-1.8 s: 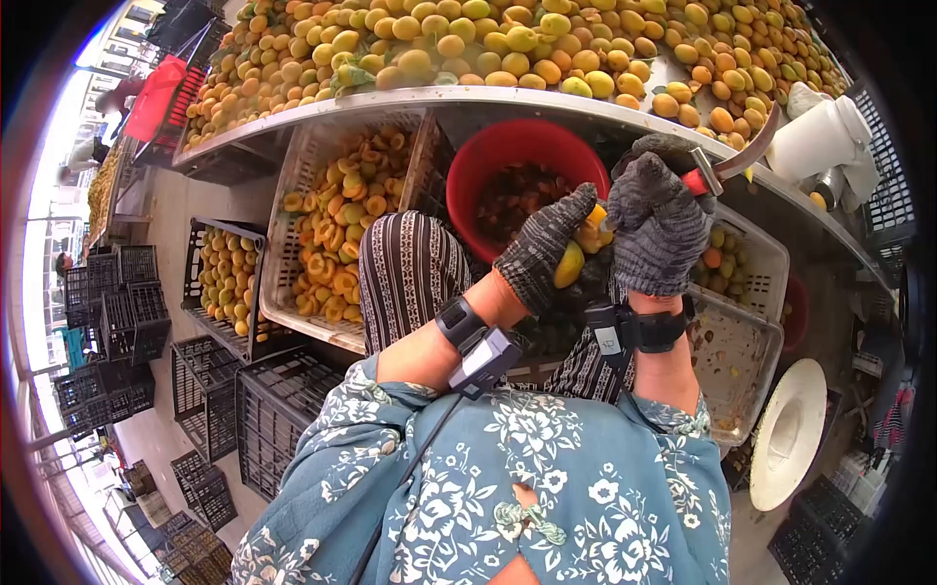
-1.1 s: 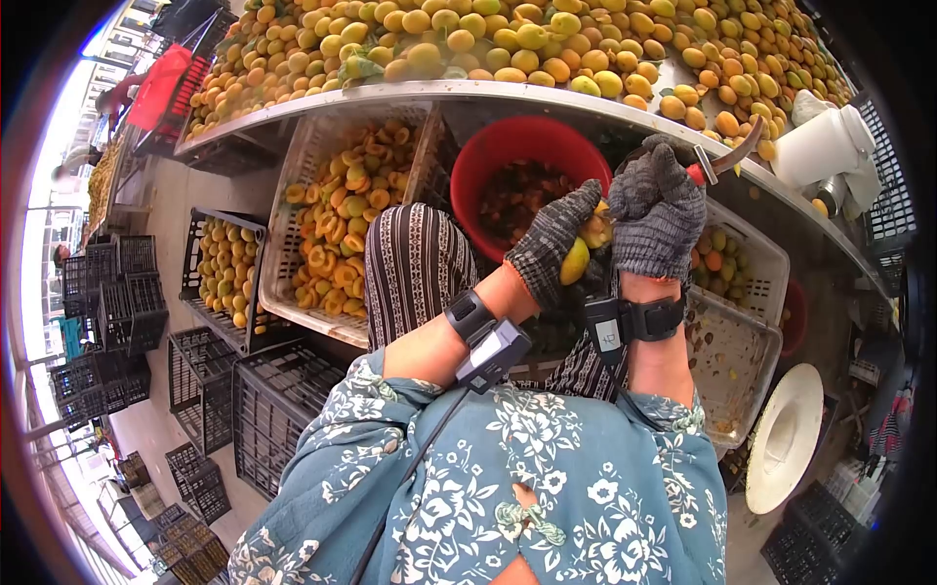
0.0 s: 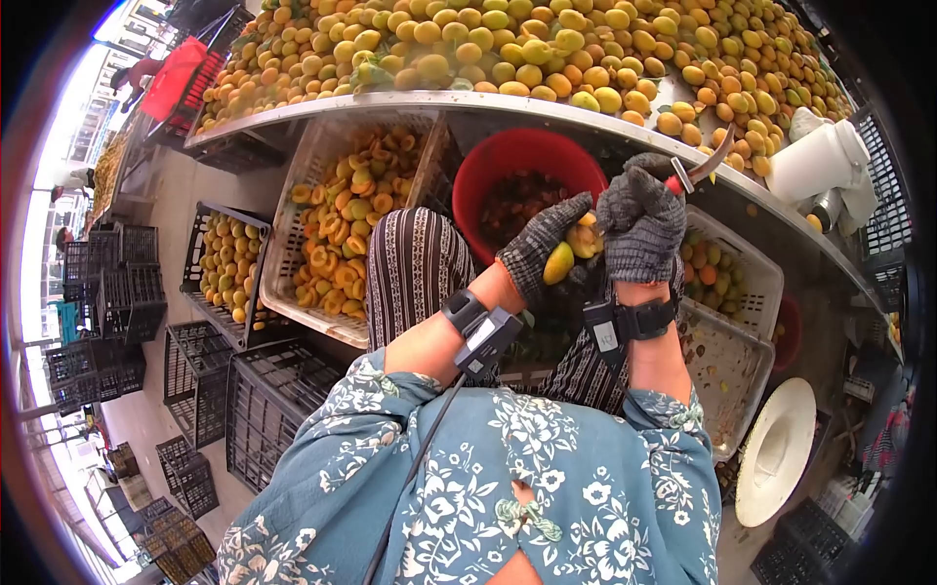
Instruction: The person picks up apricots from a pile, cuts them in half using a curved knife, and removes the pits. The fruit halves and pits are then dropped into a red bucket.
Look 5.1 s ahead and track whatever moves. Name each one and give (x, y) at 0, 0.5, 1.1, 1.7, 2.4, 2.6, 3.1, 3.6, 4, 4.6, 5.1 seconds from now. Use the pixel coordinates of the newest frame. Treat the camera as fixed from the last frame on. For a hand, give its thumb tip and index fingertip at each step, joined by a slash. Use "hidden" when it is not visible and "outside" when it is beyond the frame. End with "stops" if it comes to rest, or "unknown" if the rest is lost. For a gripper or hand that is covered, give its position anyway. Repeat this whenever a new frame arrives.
curved knife with red handle: (681, 178) (680, 185) (676, 173) (588, 188) (651, 161) (650, 158) (652, 153) (652, 153) (652, 147) (656, 164) (676, 170)
yellow-green apricot: (572, 249) (578, 247) (569, 253) (551, 261) (551, 240) (550, 239) (551, 240) (553, 238) (555, 237) (557, 245) (564, 257)
left hand: (585, 199)/(602, 214) (595, 214)/(605, 209) (581, 196)/(609, 216) (568, 210)/(586, 211) (568, 188)/(588, 191) (565, 187)/(584, 194) (564, 185)/(581, 194) (574, 191)/(582, 197) (579, 196)/(604, 194) (576, 204)/(604, 206) (591, 201)/(615, 201)
right hand: (637, 173)/(634, 176) (654, 155)/(644, 156) (651, 147)/(633, 150) (554, 167)/(541, 159) (609, 135)/(607, 144) (619, 133)/(606, 141) (631, 134)/(613, 144) (642, 136)/(618, 138) (644, 134)/(621, 137) (647, 145)/(625, 147) (671, 160)/(646, 162)

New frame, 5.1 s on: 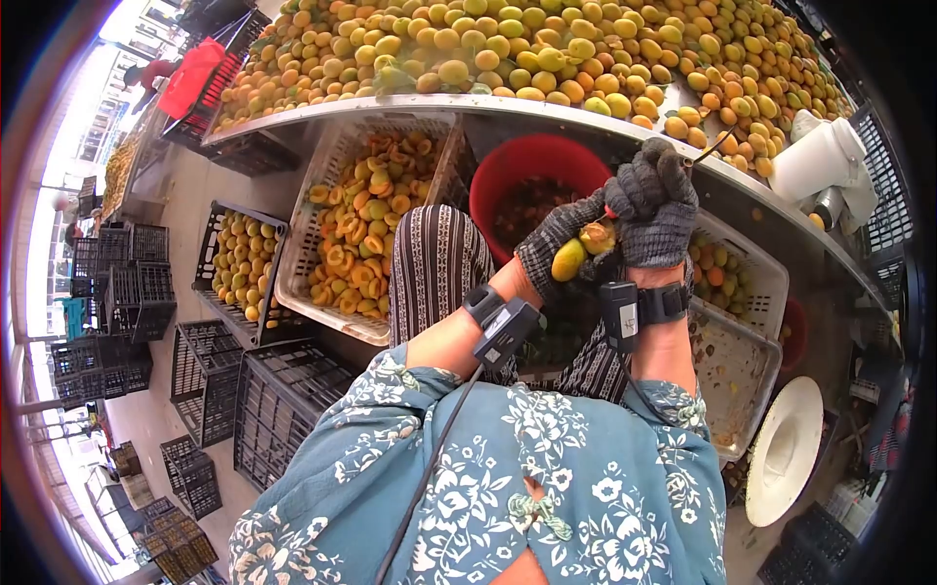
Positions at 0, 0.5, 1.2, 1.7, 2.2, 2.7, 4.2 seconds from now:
curved knife with red handle: (684, 165) (679, 167) (632, 201) (609, 195) (653, 207) (666, 223) (685, 224)
yellow-green apricot: (583, 249) (581, 249) (574, 223) (571, 231) (550, 201) (388, 149) hidden
left hand: (607, 196)/(629, 197) (602, 192)/(622, 201) (569, 169)/(589, 190) (577, 193)/(578, 184) (532, 147)/(575, 180) (380, 103)/(411, 108) (520, 95)/(521, 103)
right hand: (679, 156)/(657, 159) (675, 157)/(659, 161) (608, 199)/(608, 192) (583, 208)/(581, 182) (634, 211)/(614, 194) (639, 226)/(627, 213) (667, 225)/(667, 218)

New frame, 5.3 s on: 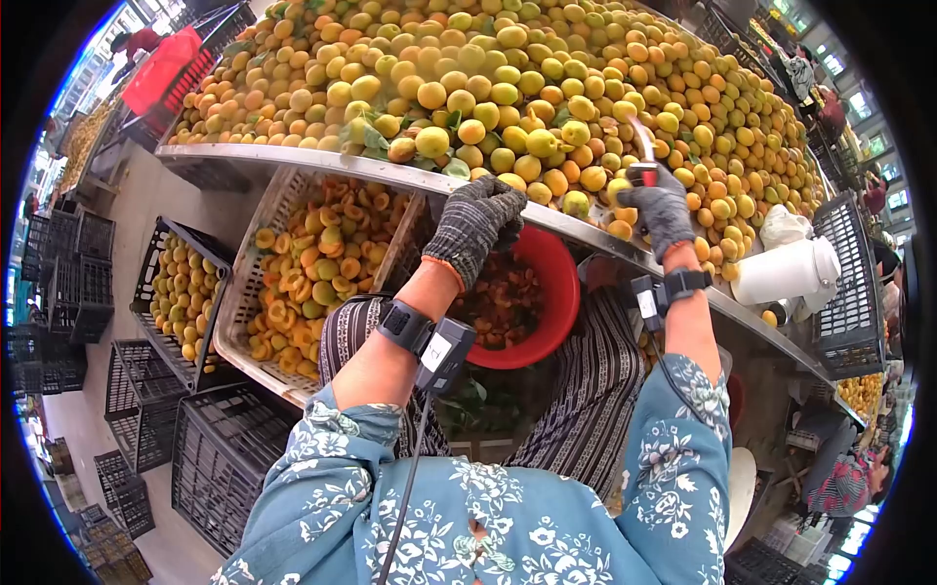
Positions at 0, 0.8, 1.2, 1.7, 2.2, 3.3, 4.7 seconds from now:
curved knife with red handle: (647, 168) (593, 274) (575, 290) (564, 273) (568, 269) stops
yellow apricot: (619, 190) (533, 219) (546, 232) (536, 226) (546, 231) (561, 244) (554, 248)
left hand: (524, 194)/(519, 199) (544, 237)/(549, 202) (546, 231)/(558, 219) (535, 223)/(548, 211) (556, 234)/(561, 218) (562, 239)/(570, 232) (552, 237)/(564, 232)
right hand: (620, 191)/(628, 170) (593, 280)/(582, 275) (572, 295)/(565, 289) (546, 283)/(549, 272) (551, 280)/(556, 261) (560, 278)/(565, 267) (557, 281)/(567, 267)

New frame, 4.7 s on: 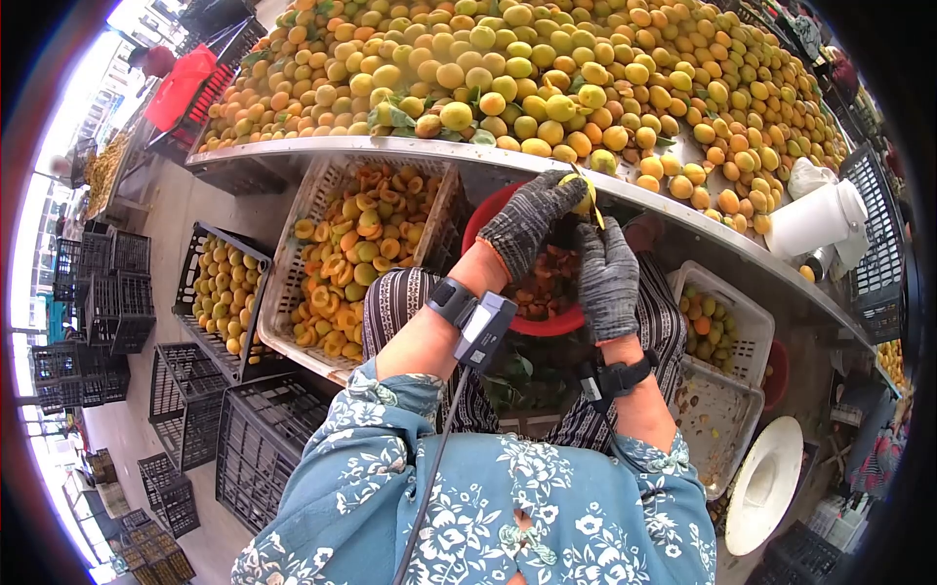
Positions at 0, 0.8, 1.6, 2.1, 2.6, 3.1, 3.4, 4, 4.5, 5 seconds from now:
curved knife with red handle: (599, 218) (589, 219) (589, 229) (653, 235) (634, 221) (634, 234) (615, 258) (607, 243) (590, 228) (595, 235)
yellow apricot: (577, 195) (573, 201) (574, 210) (575, 205) (599, 230) (593, 206) (594, 207) (597, 215) (588, 221) (593, 229)
left hand: (573, 183)/(585, 180) (566, 170)/(580, 192) (572, 187)/(584, 196) (572, 177)/(581, 201) (607, 230)/(614, 220) (581, 194)/(592, 199) (591, 206)/(601, 200) (599, 213)/(605, 208) (590, 205)/(596, 200) (591, 224)/(596, 222)
right hand: (585, 229)/(594, 217) (579, 228)/(584, 222) (573, 233)/(566, 227) (633, 242)/(635, 232) (593, 251)/(603, 205) (627, 243)/(624, 235) (613, 266)/(610, 259) (597, 253)/(604, 239) (588, 253)/(596, 239) (584, 255)/(578, 246)

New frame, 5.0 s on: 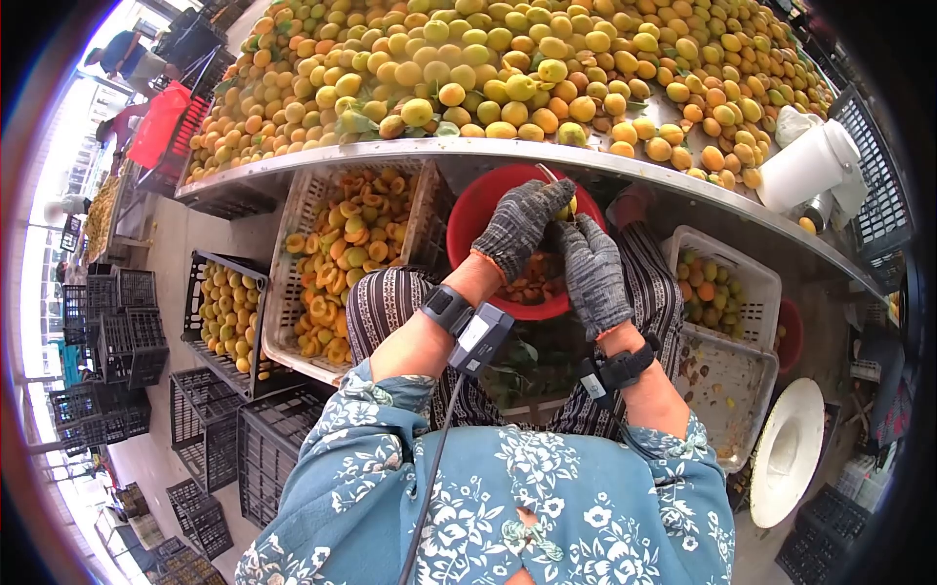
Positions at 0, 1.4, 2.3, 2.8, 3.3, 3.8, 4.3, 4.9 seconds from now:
curved knife with red handle: (570, 211) (587, 186) (628, 189) (707, 136) (681, 143) (673, 147) (641, 133) (652, 154)
yellow apricot: (565, 205) (560, 210) (572, 207) (588, 228) (584, 232) (577, 232) (575, 240) (582, 234)
left hand: (562, 199)/(569, 197) (565, 210)/(566, 187) (578, 215)/(582, 201) (598, 249)/(609, 211) (597, 255)/(607, 218) (592, 252)/(594, 225) (588, 266)/(596, 232) (598, 244)/(590, 214)
right hand: (559, 233)/(554, 224) (570, 191)/(579, 177) (609, 193)/(605, 181) (663, 121)/(661, 115) (631, 132)/(630, 128) (647, 137)/(634, 142) (608, 128)/(604, 147) (626, 138)/(618, 156)

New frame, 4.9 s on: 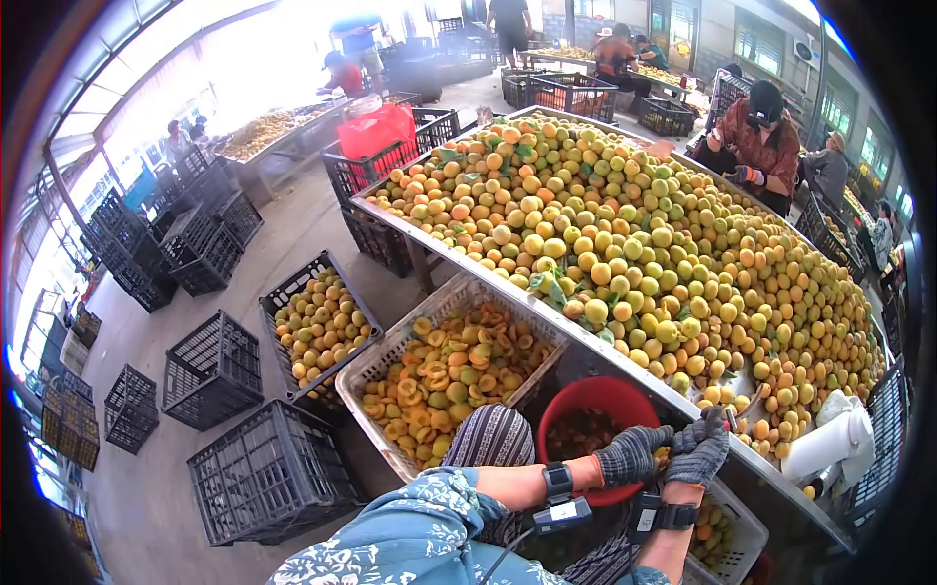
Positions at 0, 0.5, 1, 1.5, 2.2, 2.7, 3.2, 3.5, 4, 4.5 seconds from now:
curved knife with red handle: (728, 420) (722, 430) (686, 443) (678, 446) (672, 442) (710, 441) (701, 477) (696, 480) (706, 461) (730, 389)
yellow apricot: (662, 455) (666, 449) (653, 439) (650, 450) (640, 457) (652, 446) (627, 389) (513, 346) hidden hidden
left hand: (669, 466)/(673, 444) (677, 448)/(680, 443) (647, 465)/(670, 448) (648, 478)/(659, 470) (639, 478)/(647, 469) (655, 466)/(660, 460) (638, 378)/(644, 375) (520, 333)/(530, 328) (618, 354)/(619, 342) (652, 381)/(650, 378)
right hand: (719, 404)/(708, 414) (721, 411)/(709, 420) (663, 451)/(670, 430) (661, 453)/(660, 441) (658, 449)/(664, 436) (683, 440)/(687, 439) (678, 476)/(683, 470) (671, 482)/(678, 473) (681, 459)/(690, 451) (713, 395)/(724, 389)

